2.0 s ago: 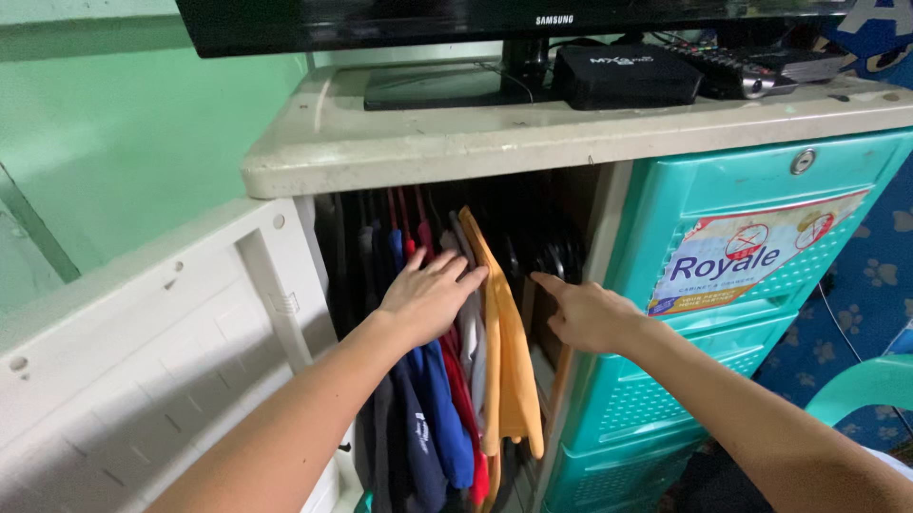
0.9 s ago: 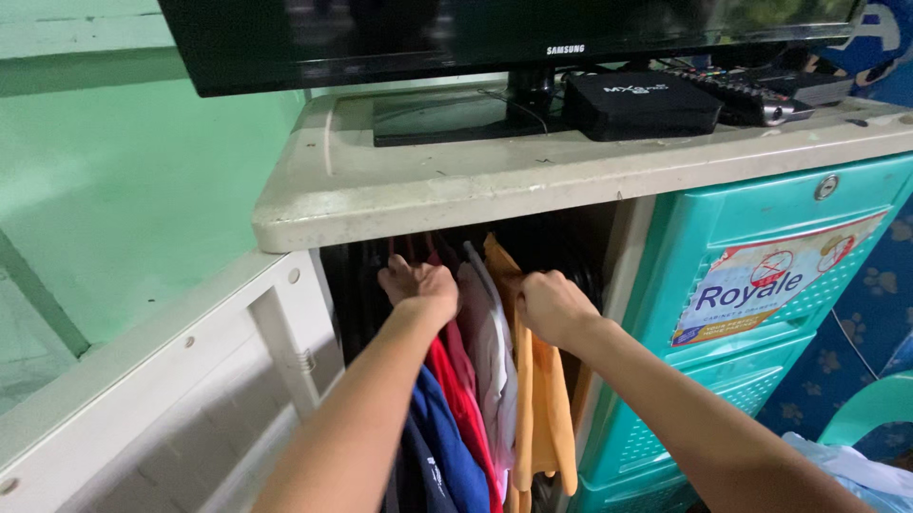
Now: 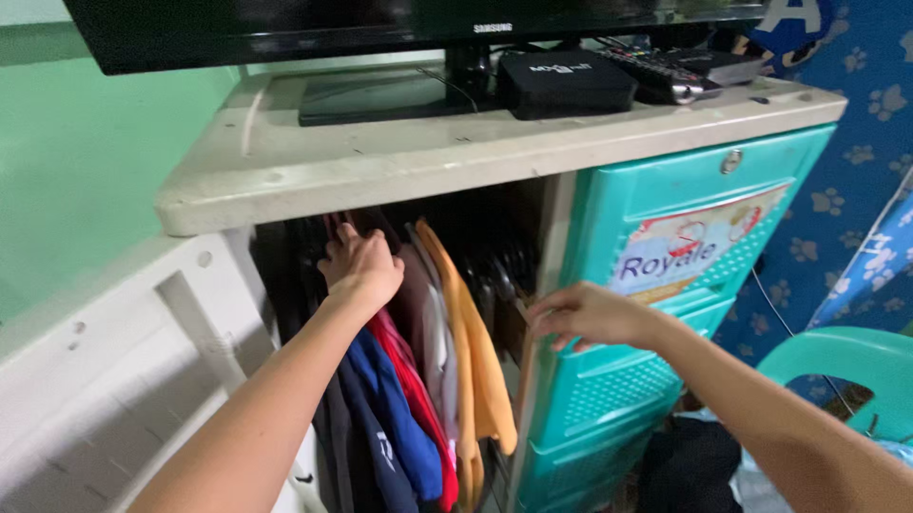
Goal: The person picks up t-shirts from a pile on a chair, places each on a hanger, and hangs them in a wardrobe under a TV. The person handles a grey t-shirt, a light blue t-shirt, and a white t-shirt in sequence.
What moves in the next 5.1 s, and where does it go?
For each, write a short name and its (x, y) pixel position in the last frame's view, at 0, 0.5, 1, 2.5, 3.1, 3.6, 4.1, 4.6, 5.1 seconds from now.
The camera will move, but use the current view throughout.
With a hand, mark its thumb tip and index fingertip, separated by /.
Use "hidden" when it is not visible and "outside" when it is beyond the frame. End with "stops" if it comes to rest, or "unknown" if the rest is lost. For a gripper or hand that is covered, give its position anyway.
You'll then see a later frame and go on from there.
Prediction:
grey t-shirt: hidden outside outside outside (639, 360) outside outside outside outside
bunch of red, blue and dark shirts on hangers: (392, 392) (374, 394) stops
left hand: (396, 261)/(375, 245) (547, 308)/(548, 303) (659, 387)/(649, 390) (670, 389)/(653, 365) (560, 110)/(579, 119) (778, 138)/(687, 110) (768, 202)/(633, 129) (562, 172)/(578, 182) (546, 181)/(541, 209)
right hand: (539, 324)/(530, 317) (726, 387)/(718, 386) (832, 504)/(813, 462) outside (666, 423)/(711, 414) (737, 6)/(701, 40) (686, 91)/(668, 120) (623, 246)/(612, 248) (680, 260)/(643, 271)

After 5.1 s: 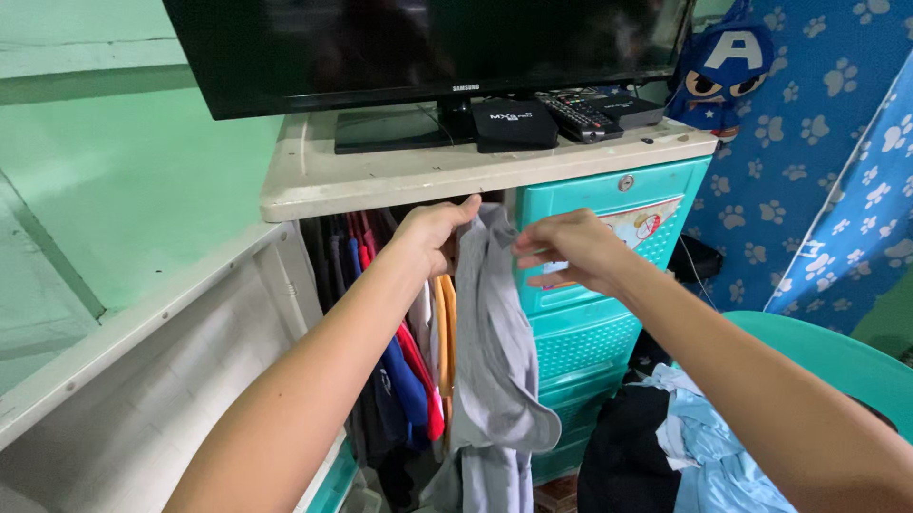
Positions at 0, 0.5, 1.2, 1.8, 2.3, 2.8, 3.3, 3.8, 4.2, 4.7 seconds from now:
grey t-shirt: (492, 363) (471, 328) (543, 302) (515, 317) (514, 343) (564, 371) (557, 348) (529, 347) (535, 341) (540, 333)
left hand: (476, 197)/(477, 212) (423, 181)/(427, 188) (475, 222)/(474, 212) (482, 242)/(483, 232) (525, 283)/(509, 227) (541, 268)/(533, 251) (488, 244)/(486, 244) (506, 251)/(512, 251) (479, 187)/(512, 199) (516, 171)/(554, 177)
right hand: (521, 238)/(514, 245) (585, 250)/(579, 248) (564, 93)/(543, 91) (595, 151)/(586, 160) (578, 191)/(567, 194) (607, 291)/(627, 262) (596, 308)/(608, 269) (584, 245)/(597, 224) (595, 231)/(608, 210) (538, 358)/(537, 327)

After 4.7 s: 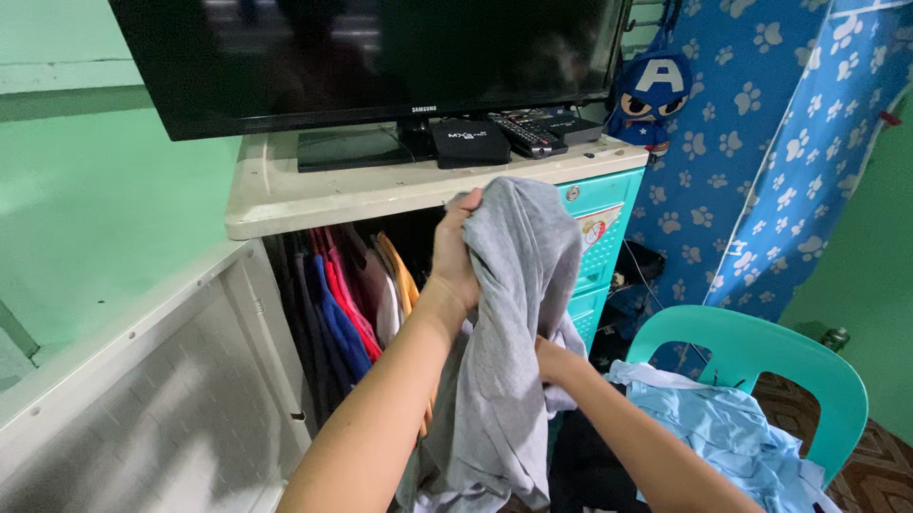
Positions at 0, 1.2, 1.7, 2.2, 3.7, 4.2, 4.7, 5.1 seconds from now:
grey t-shirt: (506, 342) (536, 362) (555, 320) (545, 323) (543, 364) (556, 360) (587, 349) (565, 336)
left hand: (474, 191)/(510, 195) (459, 312)/(459, 324) (529, 364)/(516, 356) (497, 245)/(520, 245) (536, 254)/(550, 262) (503, 243)/(531, 259) (540, 270)/(559, 293) (464, 190)/(490, 193)
right hand: (507, 368)/(504, 338) (609, 174)/(555, 200) (707, 100)/(592, 114) (720, 137)/(642, 135) (535, 253)/(524, 249) (592, 233)/(578, 235) (616, 204)/(578, 212) (638, 208)/(609, 206)

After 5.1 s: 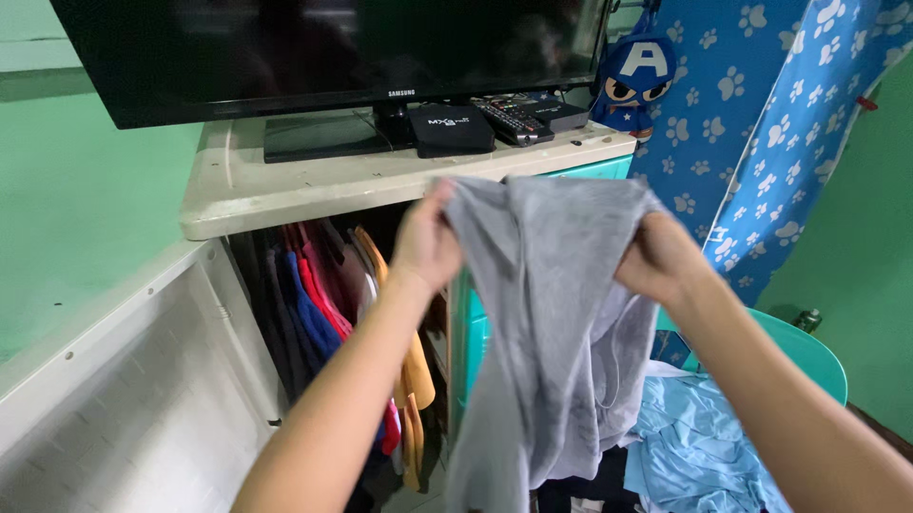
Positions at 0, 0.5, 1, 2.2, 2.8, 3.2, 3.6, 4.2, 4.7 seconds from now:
grey t-shirt: (549, 328) (571, 376) (572, 366) (544, 367) (538, 366) (508, 343) (531, 322) stops
left hand: (442, 180)/(469, 183) (498, 273)/(502, 281) (584, 280)/(585, 285) (525, 197)/(564, 218) (546, 214)/(564, 233) (510, 184)/(545, 205) (515, 143)/(565, 156) (511, 149)/(555, 171) (548, 239)/(516, 168)
right hand: (620, 195)/(591, 194) (603, 242)/(598, 229) (547, 242)/(574, 250) (540, 252)/(541, 230) (546, 224)/(541, 219) (565, 194)/(564, 193) (532, 267)/(509, 272) (645, 189)/(576, 191) (578, 189)/(539, 200)

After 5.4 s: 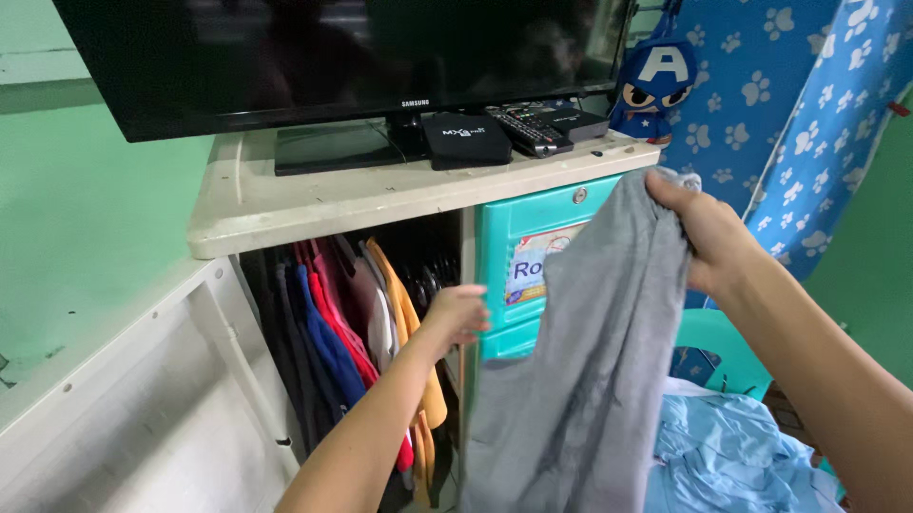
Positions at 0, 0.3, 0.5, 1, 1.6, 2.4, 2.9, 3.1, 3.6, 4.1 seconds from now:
grey t-shirt: (592, 356) (606, 352) (602, 352) (546, 354) (486, 320) (496, 312) (495, 313) (496, 312) (496, 311) (495, 318)
orange shirt on a hanger: (414, 349) (409, 353) (401, 349) (385, 360) (402, 359) stops
left hand: (479, 306)/(484, 291) (402, 277)/(397, 272) (392, 281)/(391, 289) (364, 240)/(356, 239) (366, 231)/(364, 228) (352, 187)/(349, 185) (348, 175)/(337, 172) (351, 183)/(337, 174) (345, 178)/(337, 186) (367, 185)/(363, 197)
right hand: (651, 177)/(633, 188) (615, 228)/(601, 232) (614, 237)/(606, 242) (522, 283)/(542, 275) (465, 260)/(496, 256) (466, 270)/(499, 266) stops

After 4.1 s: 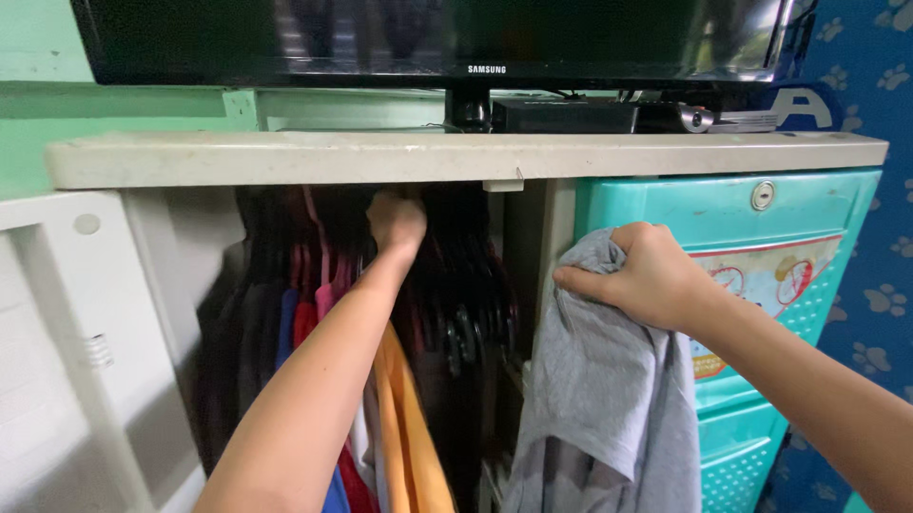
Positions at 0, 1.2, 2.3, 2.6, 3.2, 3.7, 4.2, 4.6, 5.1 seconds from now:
grey t-shirt: (606, 385) outside hidden hidden outside outside hidden hidden hidden
maroon plastic hanger: (408, 292) outside (616, 359) (798, 471) (642, 335) (551, 266) (713, 206) (686, 283) (829, 72)
left hand: (413, 180)/(407, 202) (589, 365)/(598, 414) (605, 111)/(628, 177) (710, 199)/(706, 271) (501, 141)/(552, 187) (446, 46)/(492, 109) (563, 59)/(595, 125) (442, 401)/(454, 406) outside
right hand: (561, 277)/(611, 277) outside outside outside outside outside outside outside unknown

